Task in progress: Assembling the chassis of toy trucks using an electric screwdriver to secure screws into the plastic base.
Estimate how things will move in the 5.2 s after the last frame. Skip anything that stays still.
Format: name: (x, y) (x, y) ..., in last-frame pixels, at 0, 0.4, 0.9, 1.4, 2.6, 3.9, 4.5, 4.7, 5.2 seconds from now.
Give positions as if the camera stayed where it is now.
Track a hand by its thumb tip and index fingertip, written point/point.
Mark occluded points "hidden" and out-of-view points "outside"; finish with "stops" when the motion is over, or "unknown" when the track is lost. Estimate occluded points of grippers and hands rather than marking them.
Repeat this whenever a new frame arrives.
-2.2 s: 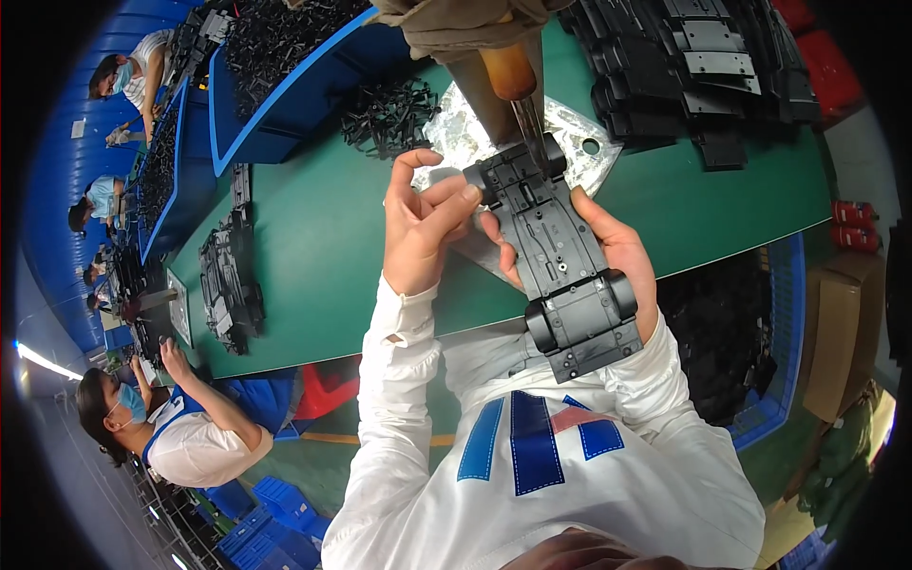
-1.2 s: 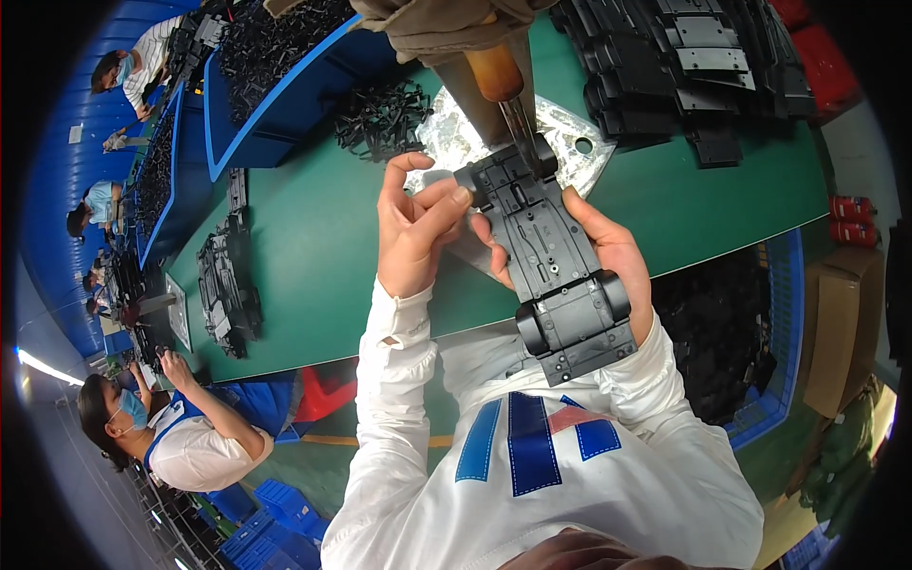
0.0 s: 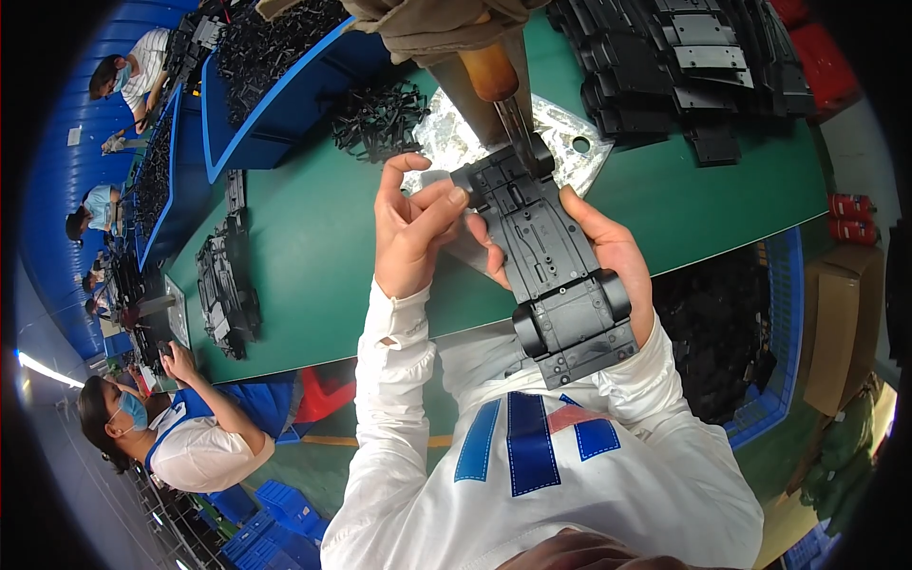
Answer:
black plastic toy truck chassis: (544, 258) (544, 259) (544, 258) (544, 258) (547, 258) (588, 242) stops
left hand: (455, 193)/(428, 164) (458, 195)/(429, 164) (454, 189)/(431, 162) (454, 189)/(429, 165) (454, 191)/(431, 165) (501, 174)/(470, 148) (501, 172)/(472, 147) (495, 168)/(472, 146) (505, 171)/(473, 148)
right hand: (568, 193)/(495, 199) (568, 192)/(496, 194) (569, 191)/(497, 196) (567, 192)/(495, 197) (570, 193)/(499, 195) (608, 176)/(533, 185) stops

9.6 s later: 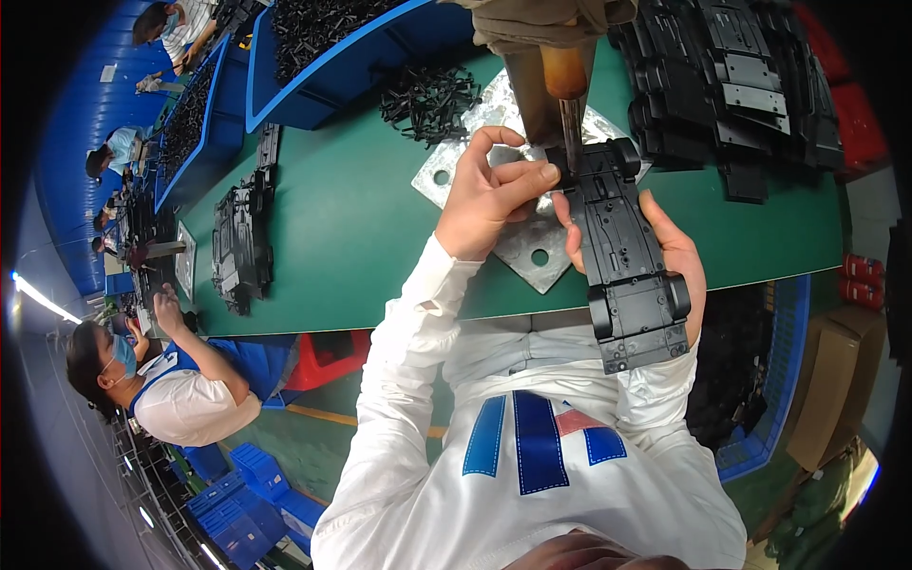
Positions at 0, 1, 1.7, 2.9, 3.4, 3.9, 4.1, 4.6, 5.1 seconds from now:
black plastic toy truck chassis: (621, 252) (580, 260) stops
left hand: (549, 173)/(520, 146) (505, 185)/(476, 158) (507, 182)/(477, 152) (504, 181)/(476, 152) stops
right hand: (647, 192)/(584, 181) (605, 202)/(533, 201) stops

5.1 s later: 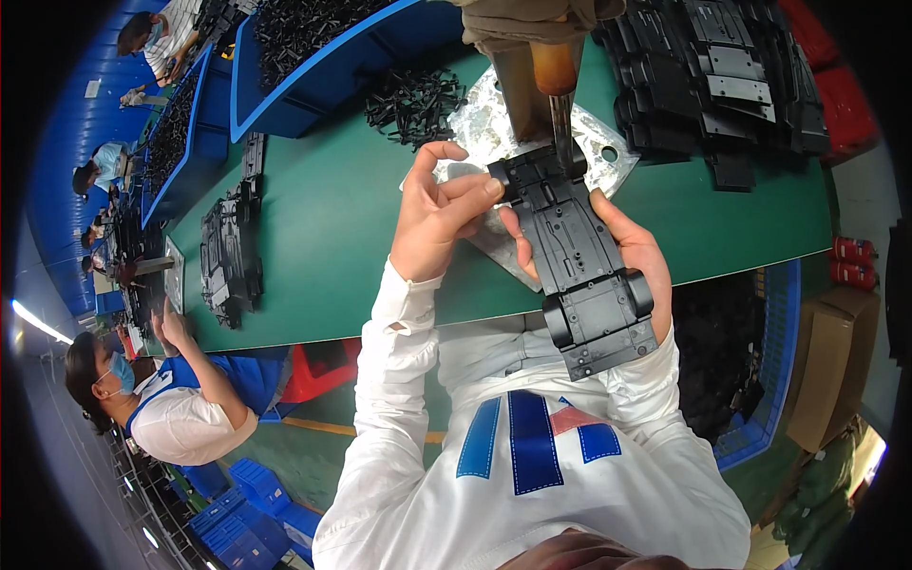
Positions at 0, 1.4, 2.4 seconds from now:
black plastic toy truck chassis: (571, 256) (574, 257) (583, 275)
left hand: (489, 181)/(464, 155) (494, 184)/(464, 154) (514, 213)/(481, 181)

